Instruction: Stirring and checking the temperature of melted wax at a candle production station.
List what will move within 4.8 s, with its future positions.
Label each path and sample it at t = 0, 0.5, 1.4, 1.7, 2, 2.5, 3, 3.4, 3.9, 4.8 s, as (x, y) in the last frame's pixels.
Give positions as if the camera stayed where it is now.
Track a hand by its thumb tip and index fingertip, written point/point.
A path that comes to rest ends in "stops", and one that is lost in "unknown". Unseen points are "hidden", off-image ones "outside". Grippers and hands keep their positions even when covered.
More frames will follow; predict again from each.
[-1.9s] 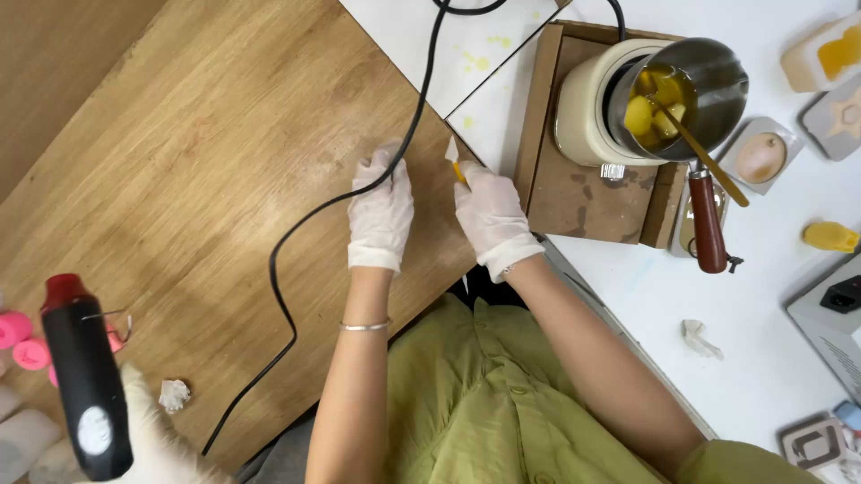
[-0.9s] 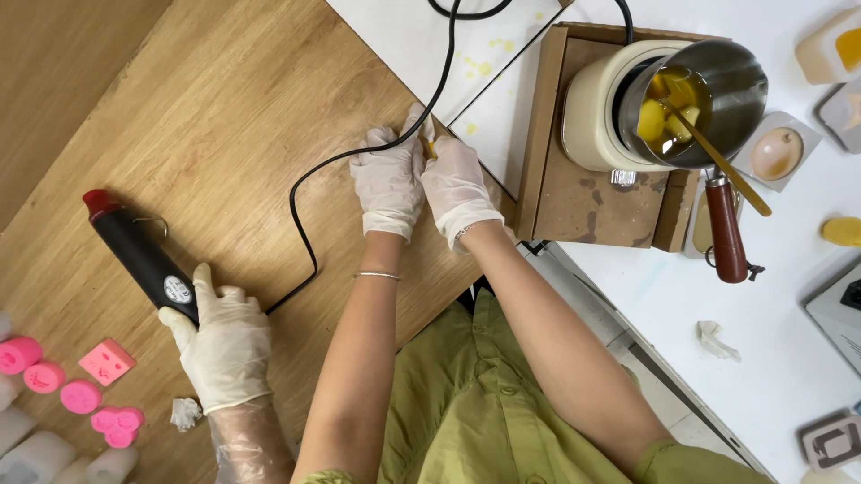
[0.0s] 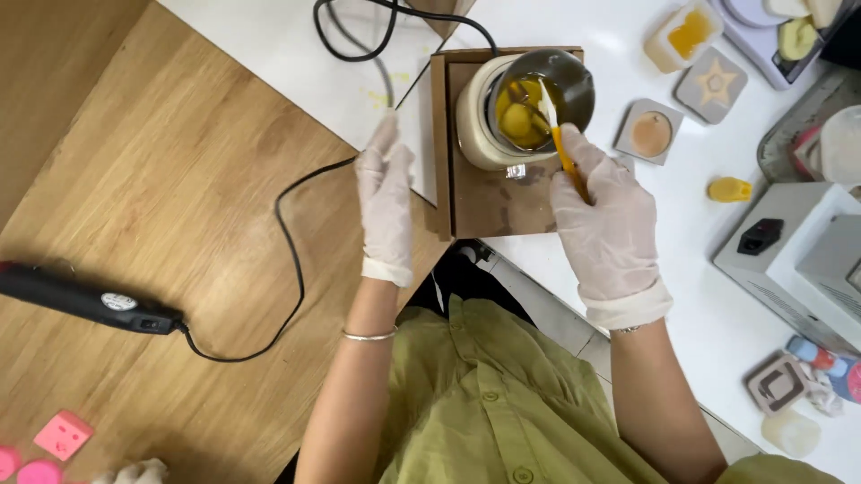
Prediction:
yellow-handled scraper with white blade: (561, 145) (553, 169) (564, 156) (560, 158) (564, 166) (565, 149) (572, 165) (575, 175) (603, 182) (380, 162)
steel melting pot with wooden handle: (542, 101) (542, 101) (543, 110) (536, 112) (536, 109) (541, 103) (545, 102) (547, 103) (548, 102) (569, 86)
left hand: (407, 147)/(394, 116) (535, 198)/(549, 183) (560, 209)/(589, 198) (578, 217)/(603, 213) (596, 212)/(613, 202) (586, 219)/(600, 210) (588, 209)/(600, 202) (592, 204)/(609, 196) (609, 198)/(619, 188) (297, 145)/(292, 120)
right hand: (560, 178)/(568, 132) (562, 217)/(565, 176) (570, 203)/(573, 164) (568, 197)/(568, 165) (570, 210)/(570, 174) (574, 186)/(572, 160) (577, 197)/(576, 175) (587, 211)/(583, 187) (616, 216)/(620, 189) (384, 182)/(378, 165)

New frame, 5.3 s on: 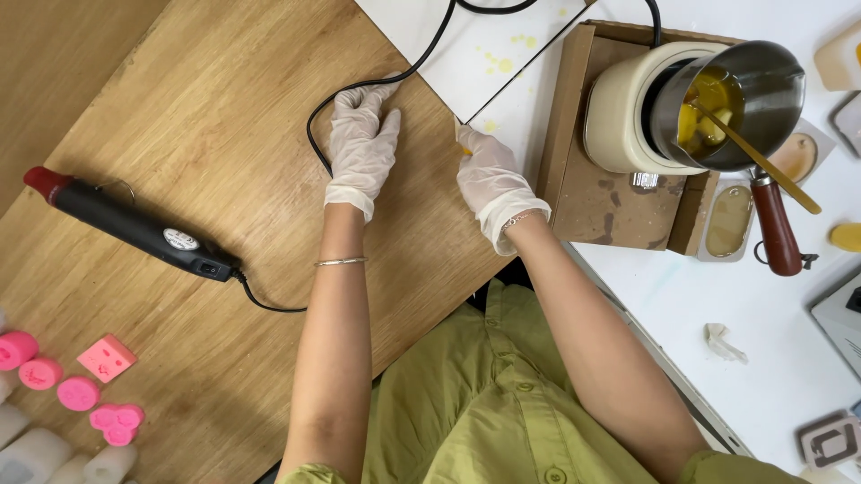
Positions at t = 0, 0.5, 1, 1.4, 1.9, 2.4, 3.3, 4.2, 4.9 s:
yellow-handled scraper with white blade: (464, 148) (462, 136) (458, 138) (452, 130) (467, 144) (437, 131) (754, 207) (786, 206) (776, 211)
left hand: (398, 115)/(395, 83) (400, 118)/(396, 79) (419, 134)/(423, 92) (416, 138)/(423, 95) (413, 140)/(424, 97) (414, 131)/(422, 99) (726, 165)/(725, 169) (782, 150)/(767, 167) (750, 118)/(728, 151)
right hand: (469, 152)/(461, 122) (477, 154)/(458, 125) (465, 144)/(455, 117) (460, 135)/(448, 112) (472, 155)/(462, 128) (448, 141)/(440, 115) (769, 234)/(750, 174) (803, 236)/(781, 180) (789, 240)/(773, 181)

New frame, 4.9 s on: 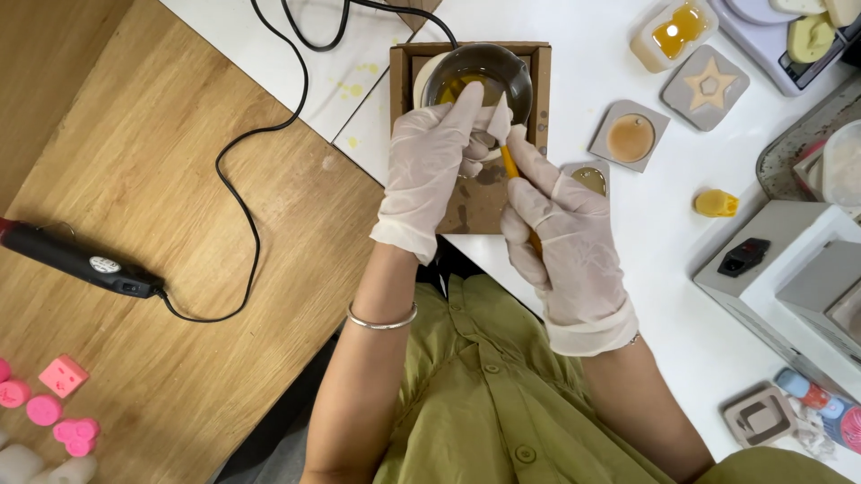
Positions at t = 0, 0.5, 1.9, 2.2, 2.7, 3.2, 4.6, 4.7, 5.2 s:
yellow-handled scraper with white blade: (510, 163) (509, 137) (367, 148) (379, 149) (410, 151) (528, 148) (405, 146) (412, 143) (403, 131)
left hand: (479, 90)/(491, 121) (483, 123)/(485, 112) (325, 135)/(352, 134) (323, 132)/(352, 135) (296, 105)/(332, 113) (515, 102)/(527, 92) (341, 170)/(337, 152) (345, 166)/(343, 150) (345, 168)/(349, 144)
right hand: (518, 185)/(509, 138) (519, 190)/(514, 118) (373, 179)/(384, 135) (368, 175)/(377, 139) (409, 179)/(414, 128) (534, 175)/(529, 128) (395, 193)/(407, 168) (395, 185)/(419, 151) (385, 174)/(402, 155)

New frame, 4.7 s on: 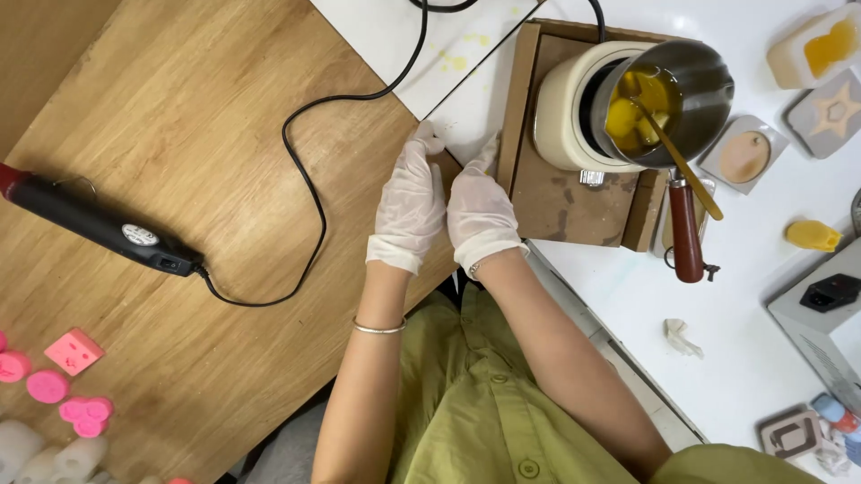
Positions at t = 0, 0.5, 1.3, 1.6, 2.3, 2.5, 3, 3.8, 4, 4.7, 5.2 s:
yellow-handled scraper with white blade: (494, 145) (488, 131) (480, 142) (476, 149) (690, 211) (693, 221) (686, 236) (669, 203) (690, 206) (472, 73) (465, 65)
left hand: (431, 166)/(432, 148) (421, 163)/(434, 139) (426, 127)/(437, 117) (440, 150)/(435, 106) (703, 171)/(667, 111) (704, 175)/(660, 119) (693, 168)/(642, 135) (657, 177)/(625, 104) (668, 218)/(670, 130) (420, 90)/(432, 44) (409, 91)/(424, 34)
right hand: (467, 188)/(498, 154) (460, 175)/(480, 156) (432, 168)/(445, 130) (472, 167)/(487, 131) (675, 249)/(703, 194) (678, 258)/(702, 203) (680, 272)/(686, 216) (673, 247)/(692, 183) (689, 235)/(717, 173) (455, 117)/(485, 79) (461, 96)/(474, 69)

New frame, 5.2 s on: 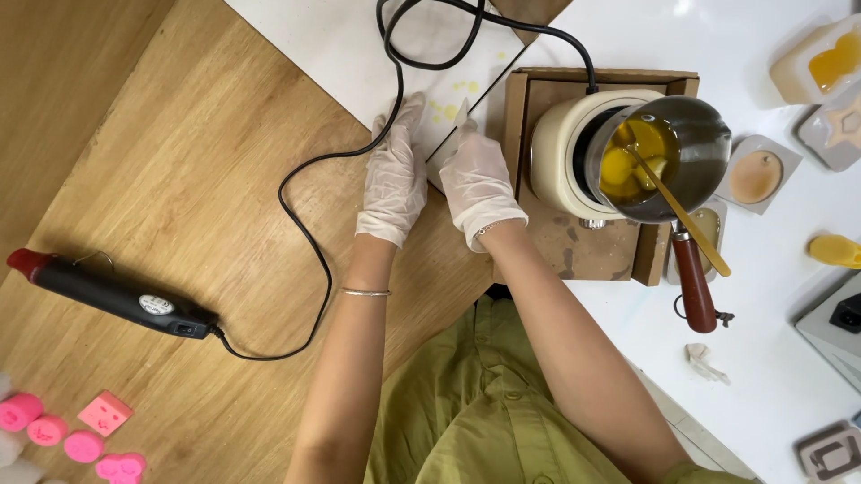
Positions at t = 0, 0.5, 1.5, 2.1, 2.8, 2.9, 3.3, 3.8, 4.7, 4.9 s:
yellow-handled scraper with white blade: (461, 118) (452, 118) (455, 125) (458, 145) (436, 141) (437, 139) (440, 136) (641, 249) (736, 330) (726, 325)
left hand: (407, 153)/(417, 100) (409, 156)/(415, 100) (412, 153)/(421, 102) (417, 145)/(419, 97) (433, 150)/(407, 87) (429, 154)/(408, 88) (417, 153)/(418, 99) (593, 263)/(600, 181) (719, 296)/(720, 278) (703, 274)/(707, 273)
right hand: (460, 151)/(471, 120) (457, 148)/(451, 145) (461, 157)/(463, 129) (459, 158)/(459, 131) (435, 154)/(439, 133) (437, 150)/(439, 128) (435, 149)/(435, 127) (639, 285)/(644, 229) (763, 354)/(734, 325) (751, 355)/(725, 326)

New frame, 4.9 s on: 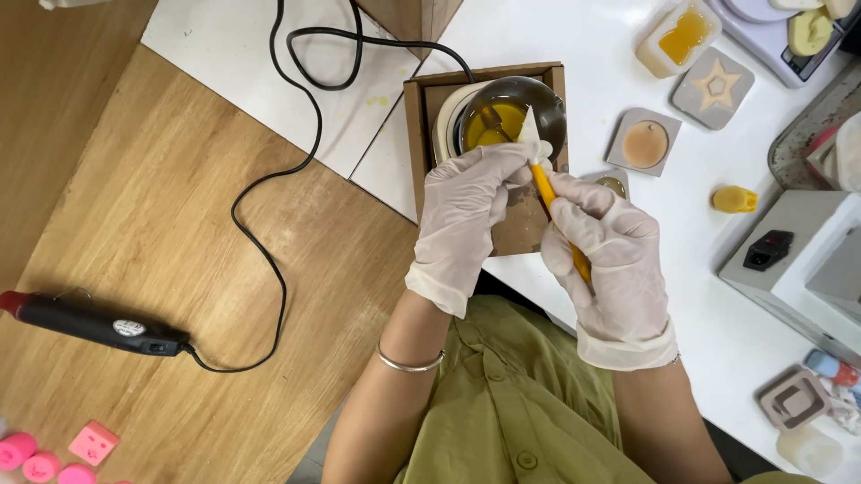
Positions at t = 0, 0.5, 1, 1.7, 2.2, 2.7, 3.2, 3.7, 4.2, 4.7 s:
yellow-handled scraper with white blade: (545, 187) (542, 205) (533, 182) (373, 92) (368, 85) (360, 81) (364, 82) (352, 100) (339, 101) (339, 103)
left hand: (518, 150)/(526, 150) (508, 139)/(518, 158) (514, 164)/(502, 155) (325, 141)/(310, 99) (325, 140)/(302, 91) (325, 142)/(305, 93) (326, 134)/(311, 95) (330, 136)/(312, 97) (332, 115)/(304, 89) (297, 108)/(319, 90)
right hand: (566, 205)/(549, 191) (565, 216)/(545, 209) (531, 207)/(540, 161) (360, 127)/(369, 119) (359, 115)/(374, 105) (356, 122)/(376, 80) (364, 124)/(374, 81) (365, 137)/(365, 126) (348, 130)/(353, 124) (349, 140)/(354, 136)

